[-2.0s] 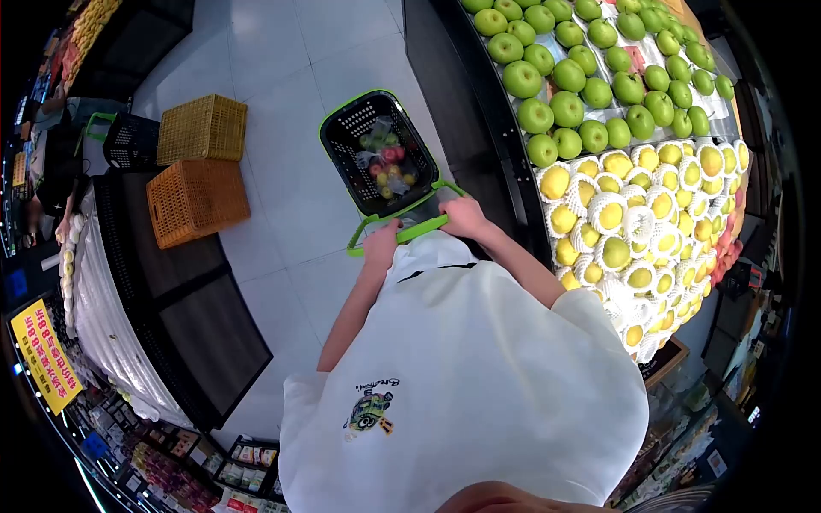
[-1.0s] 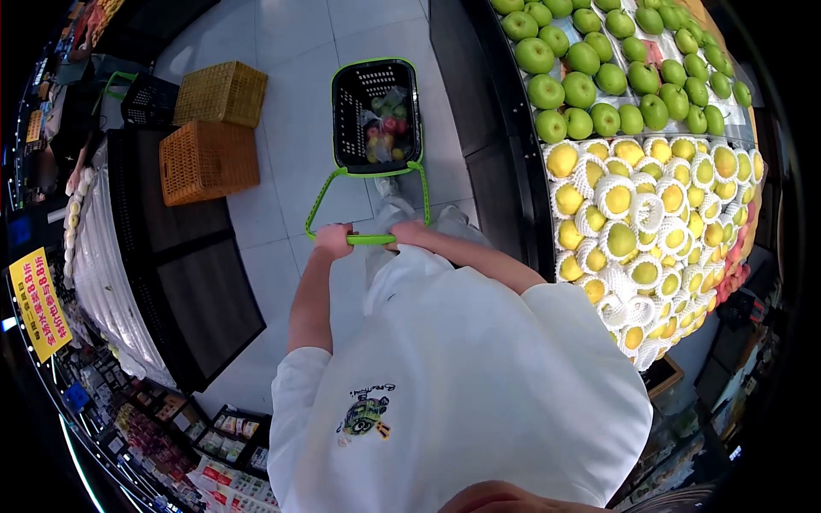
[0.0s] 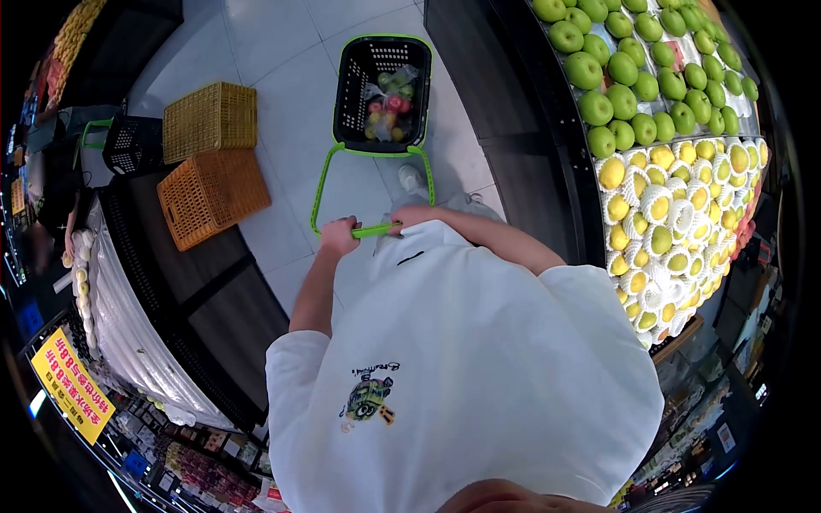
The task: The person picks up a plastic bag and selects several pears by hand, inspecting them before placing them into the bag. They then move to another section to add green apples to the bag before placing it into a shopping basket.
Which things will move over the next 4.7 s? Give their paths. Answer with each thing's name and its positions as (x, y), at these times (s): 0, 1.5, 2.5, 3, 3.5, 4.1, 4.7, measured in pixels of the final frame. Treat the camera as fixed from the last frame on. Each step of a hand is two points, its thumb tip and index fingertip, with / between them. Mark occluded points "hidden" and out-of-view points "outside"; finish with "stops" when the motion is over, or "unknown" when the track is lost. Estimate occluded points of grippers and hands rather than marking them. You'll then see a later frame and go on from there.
black shopping basket with green handle: (382, 97) (399, 74) (396, 36) (402, 12) outside outside outside
left hand: (358, 227)/(353, 229) (422, 202)/(421, 201) (437, 148)/(435, 145) (438, 115)/(432, 112) (435, 72)/(425, 69) (428, 47)/(419, 45) (415, 22)/(409, 20)
right hand: (389, 233)/(398, 229) (467, 199)/(469, 191) (482, 131)/(482, 125) (476, 97)/(478, 92) (471, 52)/(471, 50) (463, 26)/(471, 13) (485, 27)/(492, 10)

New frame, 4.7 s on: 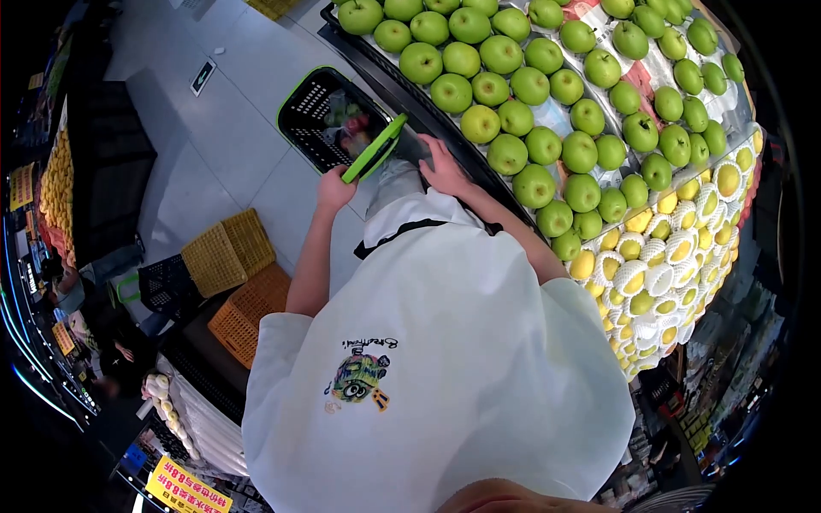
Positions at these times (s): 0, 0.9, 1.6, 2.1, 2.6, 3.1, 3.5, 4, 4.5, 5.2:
black shopping basket with green handle: (335, 123) (385, 128) stops
left hand: (356, 178)/(350, 172) (474, 172)/(463, 153) (507, 178)/(532, 151) (508, 179)/(531, 157) (508, 177)/(533, 158) (509, 179)/(533, 156) (510, 179)/(534, 155) (508, 177)/(536, 154) (505, 175)/(536, 153) (603, 106)/(617, 83)
right hand: (422, 163)/(422, 136) (509, 226)/(512, 204) (519, 207)/(553, 171) (521, 210)/(560, 179) (519, 203)/(558, 175) stops

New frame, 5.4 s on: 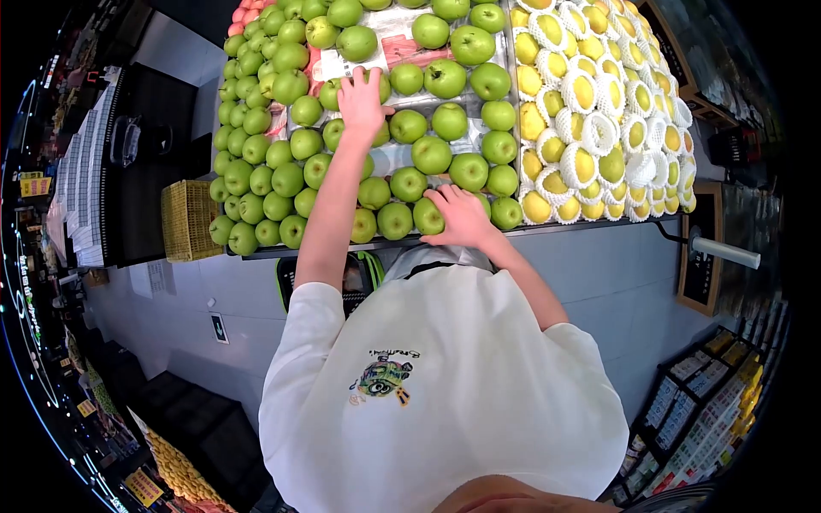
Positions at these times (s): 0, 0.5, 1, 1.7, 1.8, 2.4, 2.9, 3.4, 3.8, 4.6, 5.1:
left hand: (389, 107)/(377, 74) (379, 105)/(370, 67) (375, 105)/(383, 74) (369, 84)/(373, 71) (369, 84)/(371, 72) (380, 104)/(368, 69) (379, 112)/(367, 76) (381, 103)/(369, 68) (355, 99)/(324, 77) (380, 101)/(367, 69) (376, 102)/(360, 69)

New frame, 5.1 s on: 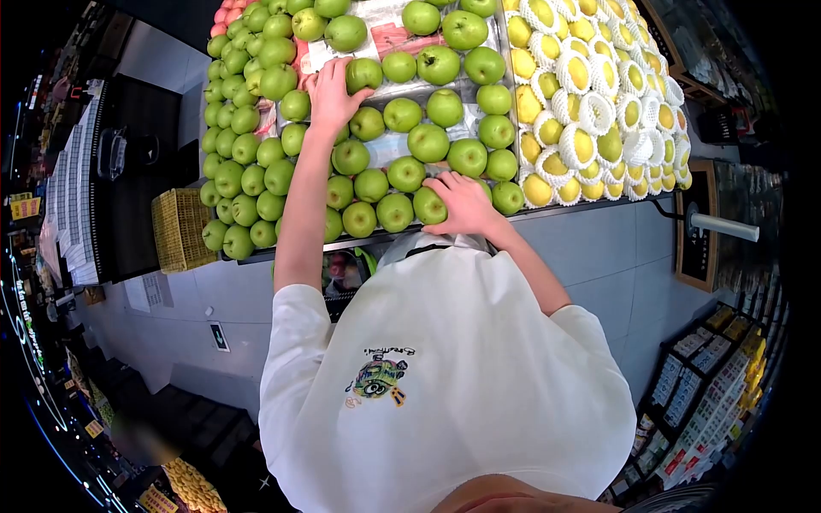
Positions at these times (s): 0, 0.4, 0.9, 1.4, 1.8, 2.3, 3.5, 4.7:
black shopping basket with green handle: (332, 277) (332, 277) (332, 277) (306, 335) (296, 364) (276, 324) (350, 279) (241, 323)
plastic bag of green apples: hidden hidden (316, 272) (316, 272) (316, 272) (316, 272) (316, 275) (289, 332)
left hand: (369, 91)/(351, 59) (351, 116)/(331, 97) (333, 274)/(341, 282) (390, 311)/(403, 313) (377, 312)/(387, 315) (341, 302)/(352, 304) (326, 270)/(325, 270) (292, 374)/(294, 366)
right hand: (430, 229)/(429, 183) (431, 230)/(428, 183) (425, 224)/(417, 215) (405, 289)/(382, 287) (395, 304)/(374, 310) (386, 306)/(375, 307) (416, 291)/(412, 287) (375, 293)/(359, 286)

